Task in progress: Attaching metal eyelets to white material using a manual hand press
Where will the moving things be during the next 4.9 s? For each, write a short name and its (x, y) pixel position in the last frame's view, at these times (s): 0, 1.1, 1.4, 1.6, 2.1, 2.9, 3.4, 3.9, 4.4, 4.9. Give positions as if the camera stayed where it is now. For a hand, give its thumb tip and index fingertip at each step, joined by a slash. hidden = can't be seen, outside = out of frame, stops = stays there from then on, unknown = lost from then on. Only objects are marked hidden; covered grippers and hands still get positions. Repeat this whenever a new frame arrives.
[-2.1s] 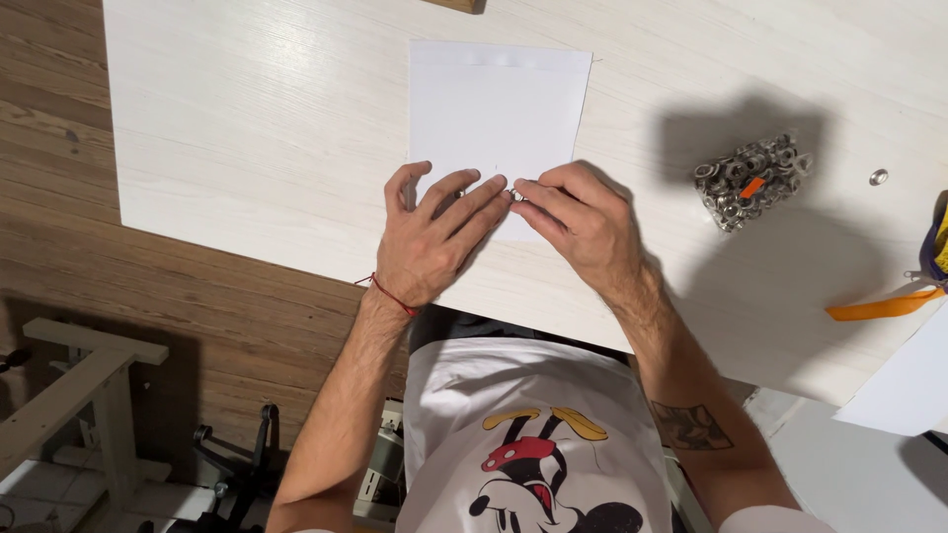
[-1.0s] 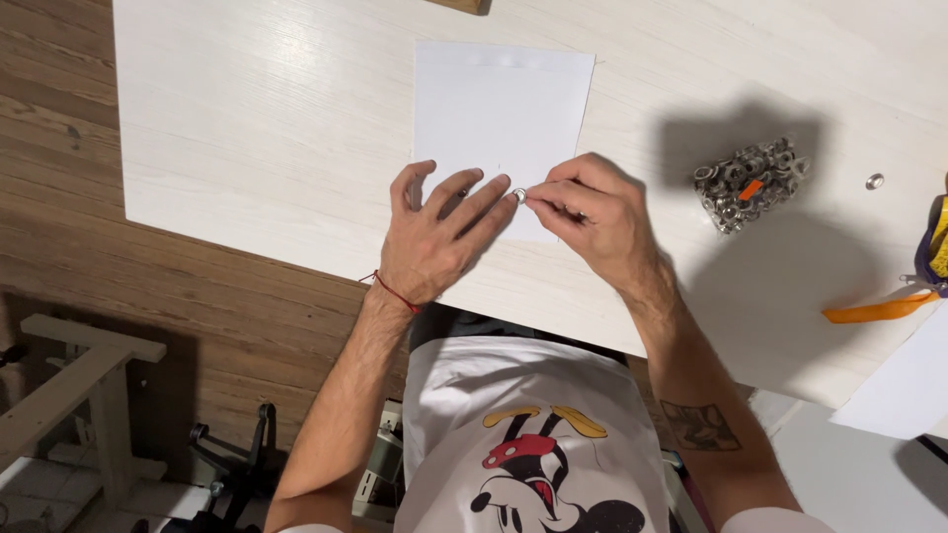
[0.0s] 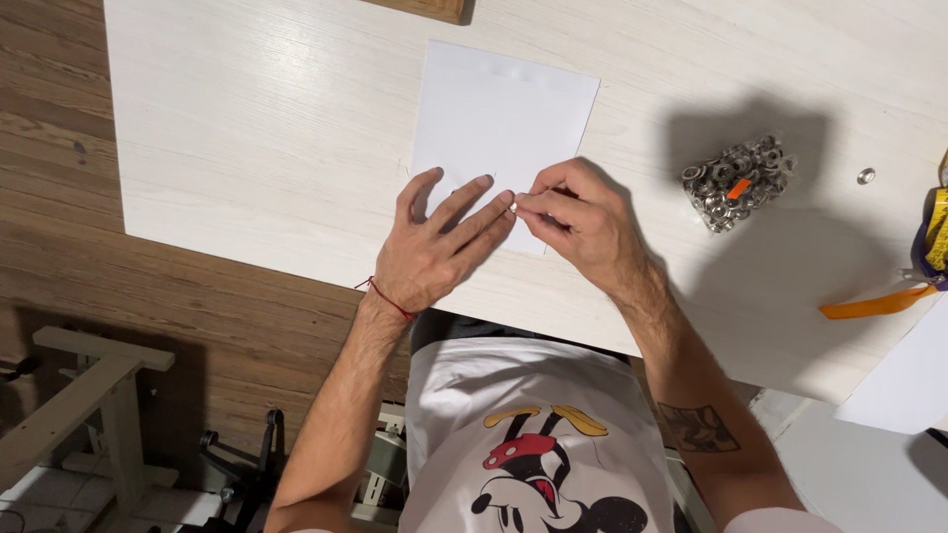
white fabric square: (502, 136) (496, 130) (493, 141) (497, 135) (486, 136) (489, 140) (484, 150) stops
clear bag of metal eyelets: (736, 184) (736, 184) (736, 184) (736, 184) (736, 184) (736, 184) (730, 192) (718, 193) (716, 204) (752, 199)
left hand: (506, 226)/(516, 218) (502, 235)/(516, 215) (499, 236)/(523, 214) (495, 233)/(522, 211) (493, 230)/(521, 209) (519, 240)/(533, 221) (725, 202)/(735, 137) (716, 207)/(730, 151) (713, 214)/(730, 159) (768, 201)/(794, 153)
right hand: (527, 201)/(519, 202) (552, 230)/(533, 203) (558, 229)/(532, 205) (559, 228)/(533, 204) (551, 228)/(531, 202) (745, 253)/(745, 245) (772, 198)/(780, 180) (809, 210)/(809, 183) (768, 201)/(788, 171) (815, 221)/(835, 190)

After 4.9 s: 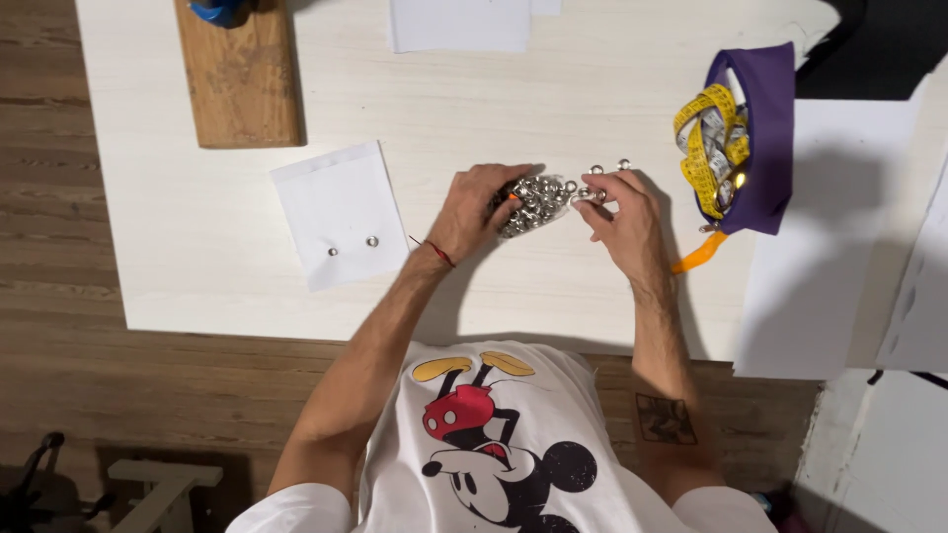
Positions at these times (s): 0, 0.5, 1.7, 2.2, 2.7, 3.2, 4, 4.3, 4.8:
clear bag of metal eyelets: (533, 203) (532, 194) (561, 161) (552, 164) stops
left hand: (530, 201)/(537, 164) (529, 222)/(539, 171) (541, 210)/(545, 171) (330, 280)/(319, 271) (314, 267)/(316, 262) (311, 258)/(311, 254) (311, 254)/(302, 241) (313, 250)/(305, 243) (310, 256)/(310, 249)
right hand: (582, 206)/(584, 181) (592, 209)/(600, 176) (562, 236)/(567, 231) (371, 262)/(369, 258) (320, 260)/(318, 262) (319, 255)/(317, 257) (319, 261)/(317, 253) (319, 257)/(315, 251) (314, 251)/(313, 245)

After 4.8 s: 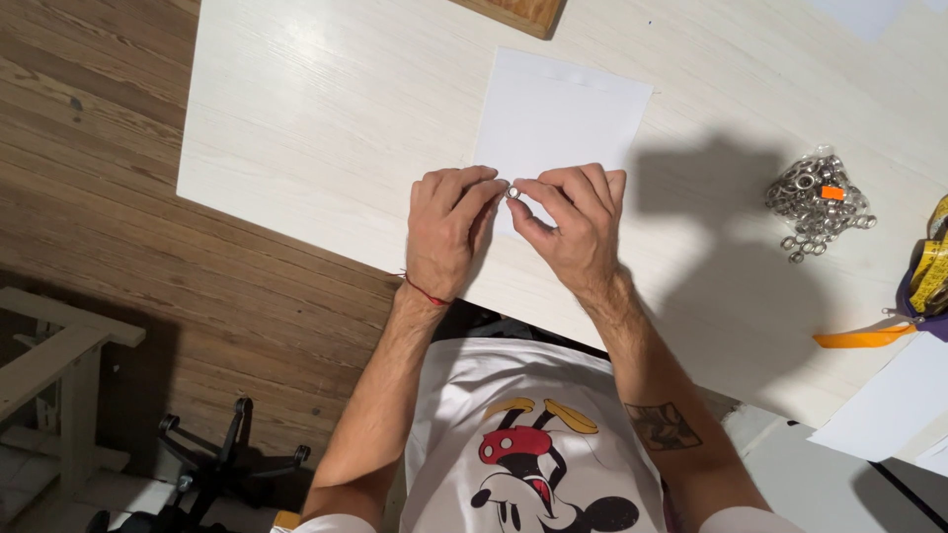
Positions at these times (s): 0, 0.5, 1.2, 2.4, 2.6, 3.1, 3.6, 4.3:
white fabric square: (560, 130) (560, 132) (557, 136) (540, 156) (538, 179) (518, 226) (523, 214) (557, 174)
silver metal eyelet: hidden hidden hidden (583, 182) (582, 190) (549, 190) (554, 184) hidden
silver metal eyelet: (512, 191) (514, 193) (515, 193) (537, 213) (552, 236) (541, 243) (562, 223) hidden
left hand: (501, 196)/(506, 187) (499, 199)/(505, 193) (503, 209)/(511, 195) (537, 254)/(542, 229) (555, 218)/(552, 188) (539, 198)/(558, 151) (544, 190)/(548, 166) (544, 174)/(578, 123)
right hand: (512, 193)/(519, 187) (516, 194)/(518, 187) (528, 207)/(525, 191) (637, 204)/(655, 183) (613, 216)/(652, 188) (579, 212)/(622, 161) (558, 197)/(569, 190) (570, 175)/(579, 162)

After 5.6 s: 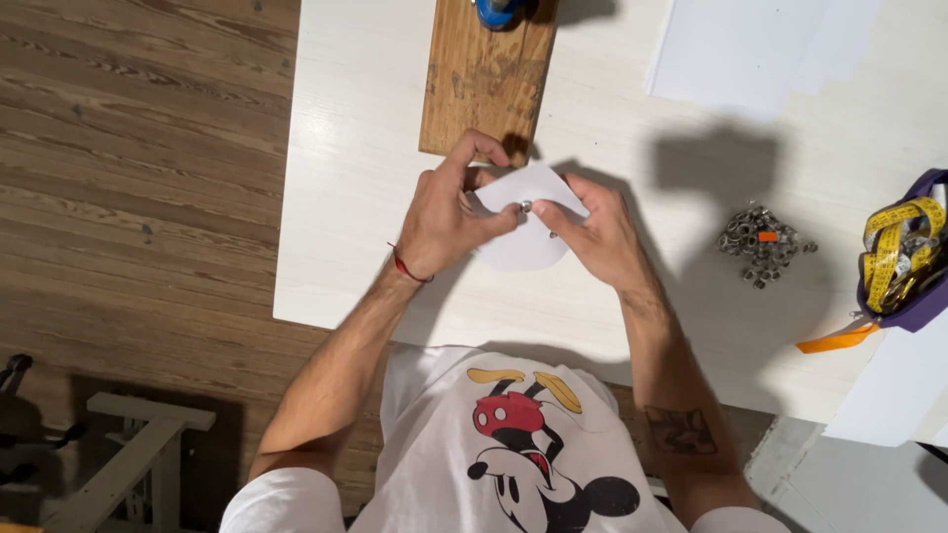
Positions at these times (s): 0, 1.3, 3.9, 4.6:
white fabric square: (527, 219) (498, 105) (506, 70) (492, 54)
silver metal eyelet: (526, 207) (511, 53) hidden hidden
silver metal eyelet: (552, 232) (545, 106) (525, 54) (542, 56)
left hand: (514, 211)/(505, 163) (503, 56)/outside (500, 25)/outside unknown
right hand: (532, 207)/(539, 215) (532, 14)/(543, 57) outside (728, 24)/(735, 92)

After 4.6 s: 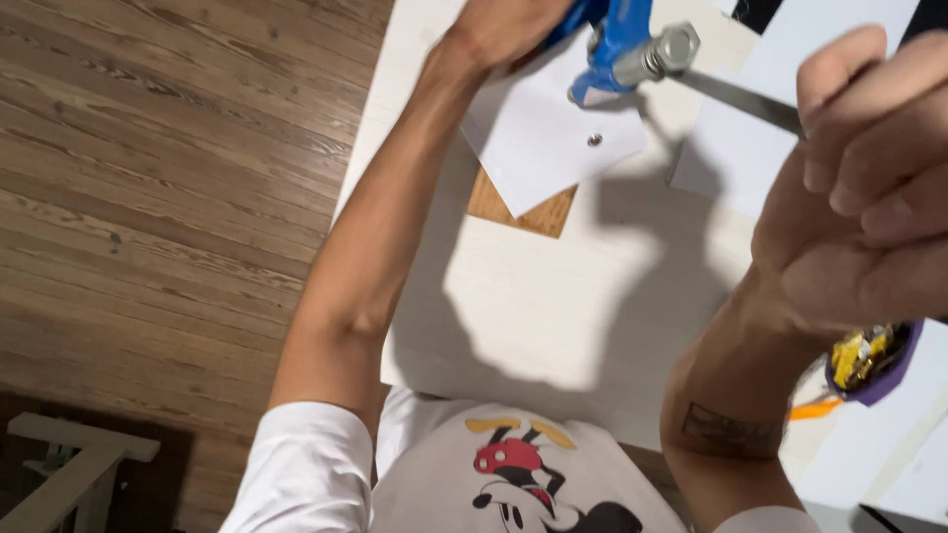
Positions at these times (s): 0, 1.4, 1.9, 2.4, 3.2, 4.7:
white fabric square: (545, 130) (545, 130) (545, 130) (568, 134) (556, 211) (541, 409)
silver metal eyelet: hidden hidden hidden hidden (527, 196) (487, 426)
silver metal eyelet: (594, 139) (594, 139) (594, 139) (606, 147) (584, 221) (595, 422)
metal lever of blue hand press: (748, 101) (680, 182) (706, 105) outside (752, 20) (752, 20)
right hand: (930, 219)/(872, 241) (667, 299)/(687, 342) unknown

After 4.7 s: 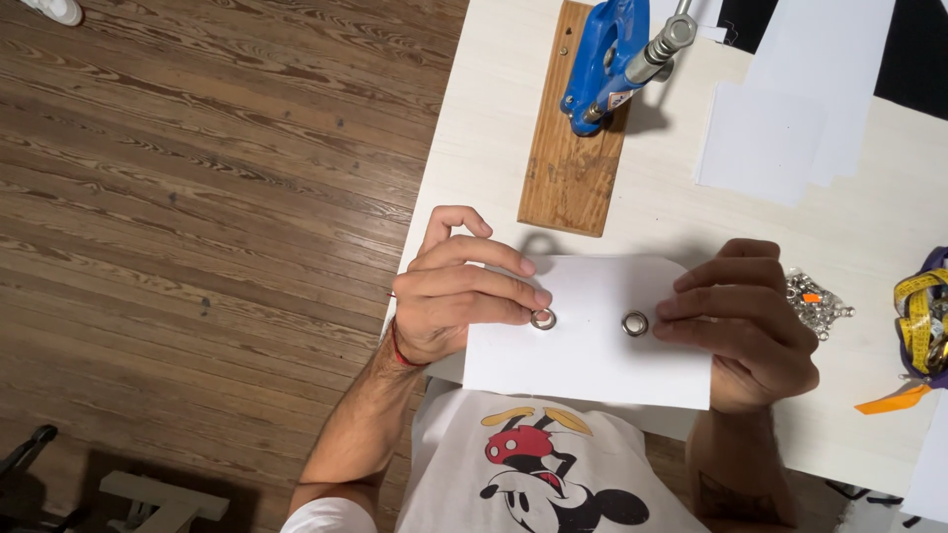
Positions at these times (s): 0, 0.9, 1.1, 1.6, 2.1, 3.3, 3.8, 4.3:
white fabric square: (588, 332) (549, 269) (545, 240) (564, 133) (570, 132) (575, 145) (567, 142) (566, 156)
silver metal eyelet: (542, 317) (526, 238) (526, 211) (547, 108) (553, 106) hidden hidden hidden
silver metal eyelet: (634, 323) (589, 255) (574, 226) (591, 122) (600, 117) hidden hidden hidden
metal lever of blue hand press: (683, 7) (683, 7) (683, 7) hidden hidden hidden outside (643, 5)
left hand: (534, 313)/(534, 317) (536, 250)/(513, 203) (535, 220)/(517, 188) (541, 116)/(518, 83) (545, 113)/(520, 80) (590, 121)/(587, 108) stops
right hand: (694, 318)/(661, 322) (594, 260)/(622, 224) (581, 229)/(598, 202) (611, 116)/(619, 119) (608, 103)/(618, 93) unknown

